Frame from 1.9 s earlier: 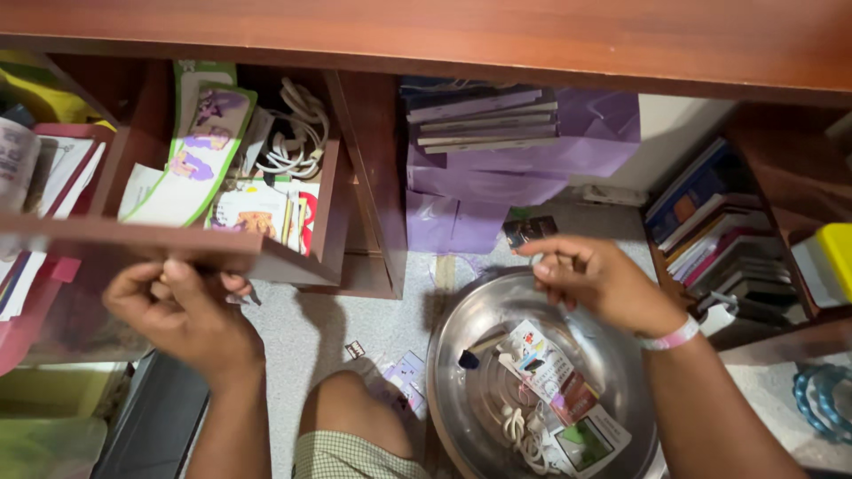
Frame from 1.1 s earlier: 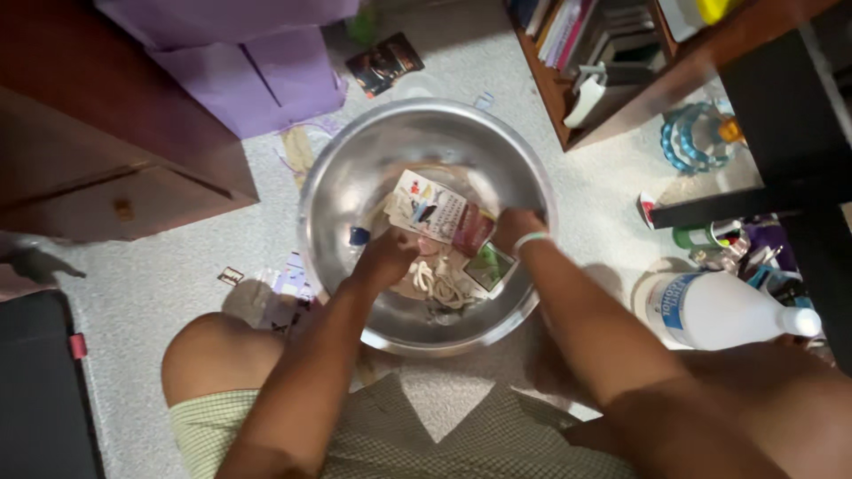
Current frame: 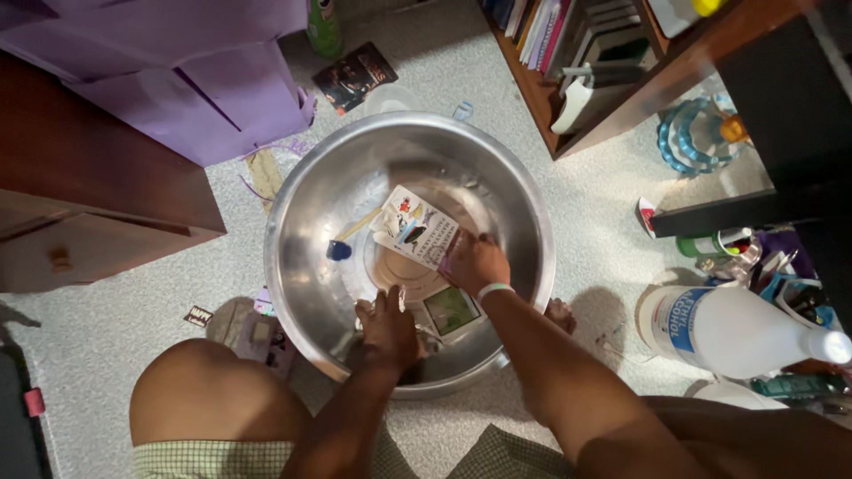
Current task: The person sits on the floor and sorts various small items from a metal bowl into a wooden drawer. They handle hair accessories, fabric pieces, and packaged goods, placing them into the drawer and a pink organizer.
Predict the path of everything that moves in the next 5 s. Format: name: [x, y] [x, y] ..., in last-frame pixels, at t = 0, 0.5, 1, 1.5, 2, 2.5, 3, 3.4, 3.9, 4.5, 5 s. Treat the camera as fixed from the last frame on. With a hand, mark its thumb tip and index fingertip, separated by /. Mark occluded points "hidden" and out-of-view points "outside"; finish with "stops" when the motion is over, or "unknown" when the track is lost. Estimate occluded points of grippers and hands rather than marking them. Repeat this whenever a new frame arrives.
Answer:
stack of illustrated flashcards: [419, 232] [405, 232] [413, 232] [445, 184] [351, 141] [348, 143] [426, 167] [435, 194] [445, 219] [465, 210] [449, 220]
green picture card: [450, 310] [450, 310] [451, 316] [421, 269] hidden hidden hidden hidden hidden hidden hidden
thin wooden stick: [358, 225] [358, 225] [358, 225] [358, 225] [358, 225] [358, 225] [358, 225] [358, 225] [402, 253] [453, 287] [448, 306]
left hand: [418, 346]/[404, 325] [443, 322]/[435, 280] [436, 319]/[426, 290] [408, 266]/[409, 257] [374, 174]/[356, 153] [357, 154]/[329, 137] [360, 219]/[344, 191] [351, 257]/[346, 239] [384, 255]/[380, 249] [424, 280]/[431, 261] [396, 285]/[389, 261]
right hand: [459, 249]/[466, 236] [421, 253]/[454, 213] [429, 247]/[436, 214] [457, 205]/[448, 187] [439, 156]/[412, 167] [420, 127]/[380, 131] [425, 169]/[425, 160] [437, 194]/[437, 185] [445, 219]/[448, 210] [467, 208]/[467, 202] [450, 220]/[448, 211]

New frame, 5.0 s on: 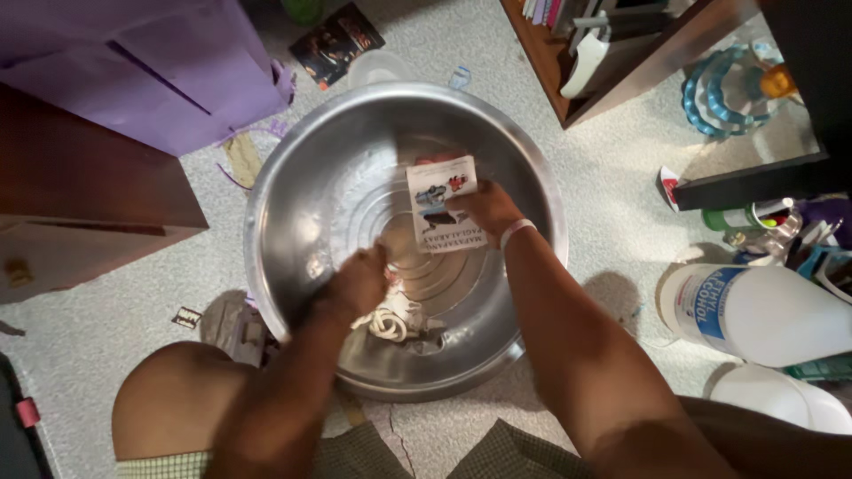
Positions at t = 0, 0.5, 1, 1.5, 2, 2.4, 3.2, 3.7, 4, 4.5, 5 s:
stack of illustrated flashcards: [446, 204] [433, 201] [441, 183] [445, 182] [456, 254] [433, 288] [206, 157] hidden hidden hidden hidden
bundle of white cord: [393, 321] [391, 339] [425, 295] [411, 309] [405, 315] [418, 344] outside hidden hidden hidden hidden
thin wooden stick: [450, 295] [441, 320] [457, 326] [475, 333] hidden hidden hidden hidden hidden hidden hidden
left hand: [391, 278]/[382, 252] [402, 321]/[407, 294] [430, 282]/[426, 268] [456, 318]/[455, 301] [379, 297]/[382, 281] [398, 298]/[398, 288] [116, 202]/[109, 163] unknown
right hand: [447, 204]/[445, 194] [434, 202]/[433, 187] [443, 183]/[445, 172] [447, 179]/[448, 166] [452, 249]/[451, 244] [437, 279]/[424, 292] [223, 170]/[191, 138] unknown

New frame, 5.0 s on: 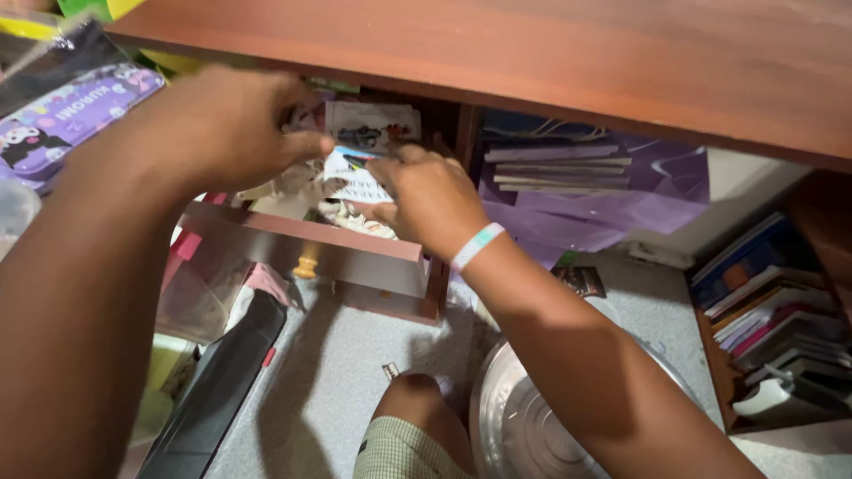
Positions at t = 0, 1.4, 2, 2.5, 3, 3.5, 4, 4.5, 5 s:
large steel bowl: [566, 419] [566, 419] outside outside outside outside stops
round translucent plastic container: [637, 327] [637, 327] [637, 327] [612, 329] [584, 320] [562, 385] [550, 409] [576, 412] [572, 427]
black Judas picture card: [579, 281] [579, 281] [579, 281] [579, 281] [579, 281] [579, 281] [579, 281] [591, 290] [603, 340]
left hand: [327, 147]/[311, 111] [536, 427]/[536, 412] [482, 407]/[474, 385] [530, 408]/[520, 369] [531, 419]/[518, 380] [556, 386]/[537, 360] [540, 412]/[522, 390] [566, 420]/[548, 395] [563, 431]/[542, 406]
right hand: [365, 215]/[368, 167] [607, 459]/[609, 460] [685, 401]/[691, 416] [625, 331]/[624, 345] [599, 323]/[601, 326] [570, 373]/[571, 377] [583, 330]/[587, 303] [588, 329]/[594, 304] [604, 342]/[607, 338]

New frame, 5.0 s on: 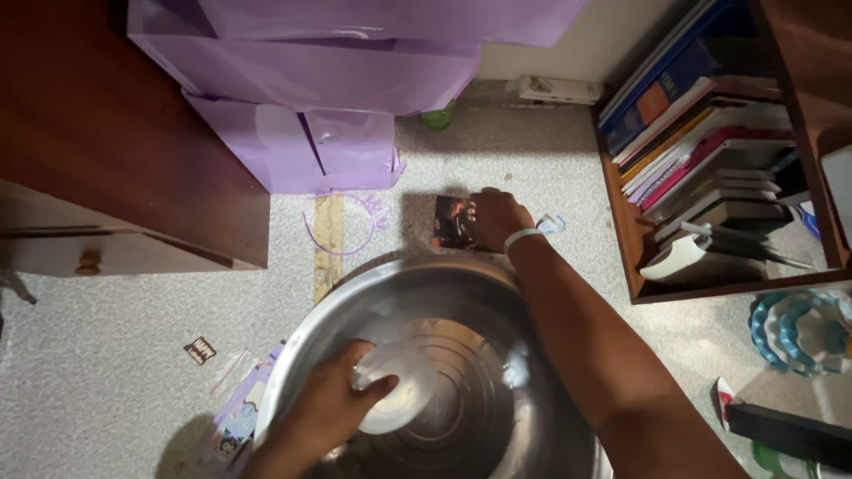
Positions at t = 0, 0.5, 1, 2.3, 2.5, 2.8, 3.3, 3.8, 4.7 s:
round translucent plastic container: [393, 386] [452, 366] [458, 337] [427, 430] [424, 411] [395, 373] [362, 348] [223, 303] [145, 318]
long narrow white box: [560, 90] [560, 90] [586, 86] [498, 206] [478, 229] [484, 269] [498, 276] [387, 276] [254, 333]
thin pink pen: hidden hidden hidden [474, 309] [464, 299] [448, 281] [450, 292] [346, 284] hidden
left hand: [394, 380]/[374, 345] [452, 348]/[431, 348] [453, 331]/[438, 321] [440, 394]/[417, 378] [417, 383]/[397, 365] [390, 344]/[400, 309] [350, 302]/[359, 284] [209, 270]/[218, 253] [113, 287]/[133, 279]
right hand: [469, 224]/[475, 216] [553, 118]/[543, 122] [544, 63]/[538, 62] [504, 241]/[486, 237] [478, 270]/[470, 255] [462, 306]/[458, 279] [492, 309]/[446, 264] [380, 312]/[352, 296] [235, 360]/[235, 357]

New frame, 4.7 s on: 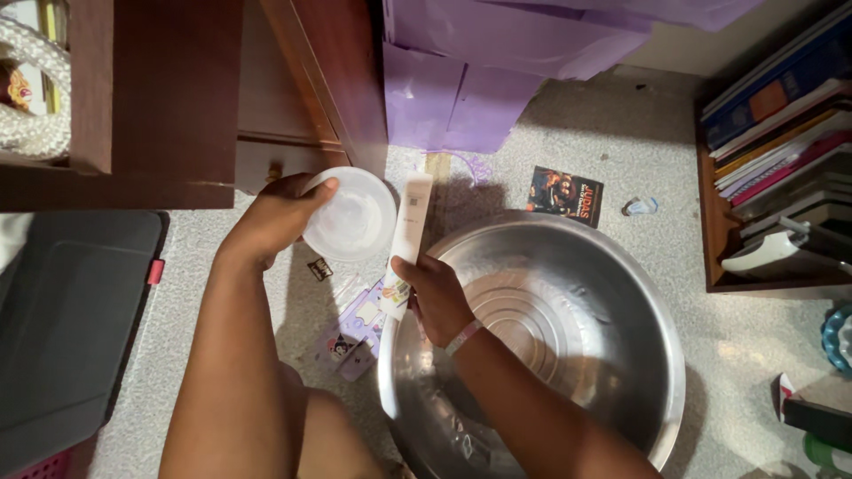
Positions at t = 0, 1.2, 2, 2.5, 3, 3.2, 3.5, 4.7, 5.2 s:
wooden drawer with knob: [106, 106] [106, 106] [106, 106] [106, 106] [106, 106] [106, 106] [106, 106] outside outside
round translucent plastic container: [349, 214] [411, 231] [401, 228] [380, 240] [372, 236] stops
black Judas picture card: [566, 196] [566, 196] [566, 196] [566, 196] [574, 195] [579, 199] [583, 173] hidden hidden
long narrow white box: [406, 246] [336, 231] stops
thin pink pen: hidden [457, 299] [499, 259] [520, 240] [592, 167] [605, 173] [623, 161] outside outside
left hand: [335, 186]/[330, 185] [402, 215]/[408, 190] [387, 216]/[400, 194] [372, 223]/[379, 204] [450, 241]/[448, 220] [440, 246]/[437, 222] [461, 232]/[460, 206] [259, 223]/[302, 213] [142, 147]/[239, 185]
right hand: [397, 262]/[388, 262] [441, 246]/[431, 250] [446, 249]/[438, 250] [516, 266]/[512, 247] [586, 195]/[599, 170] [593, 209]/[604, 179] [596, 183]/[601, 176] outside [126, 21]/[187, 43]

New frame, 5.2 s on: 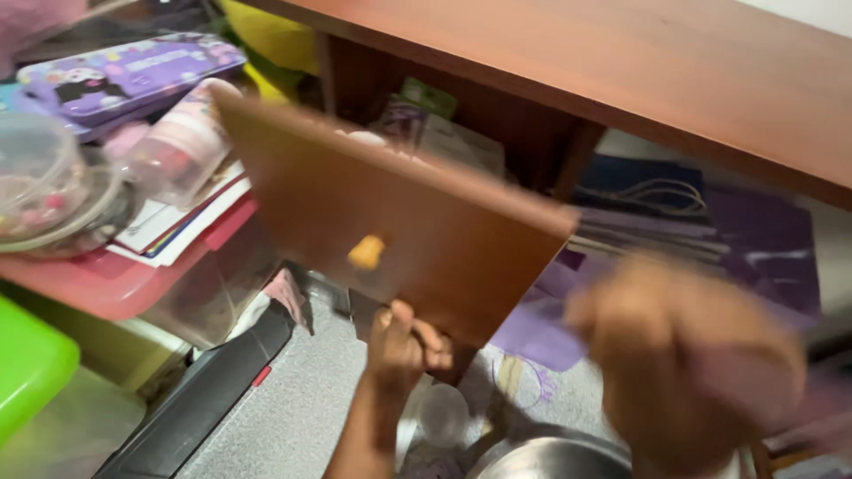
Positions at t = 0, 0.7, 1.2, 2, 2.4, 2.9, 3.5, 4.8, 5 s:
large steel bowl: [546, 460] [546, 460] [546, 460] outside outside outside outside outside outside
wooden drawer with knob: [379, 220] [442, 154] [442, 154] hidden hidden hidden hidden hidden hidden
thin pink pen: [450, 212] [477, 200] [644, 444] outside outside outside outside outside outside
left hand: [398, 309]/[427, 346] [462, 298]/[503, 295] [547, 439]/[546, 421] [527, 477]/[536, 443] outside/[531, 454] outside outside outside outside
right hand: [541, 313]/[536, 314] [459, 204]/[443, 179] [615, 445]/[616, 444] outside outside outside outside outside outside

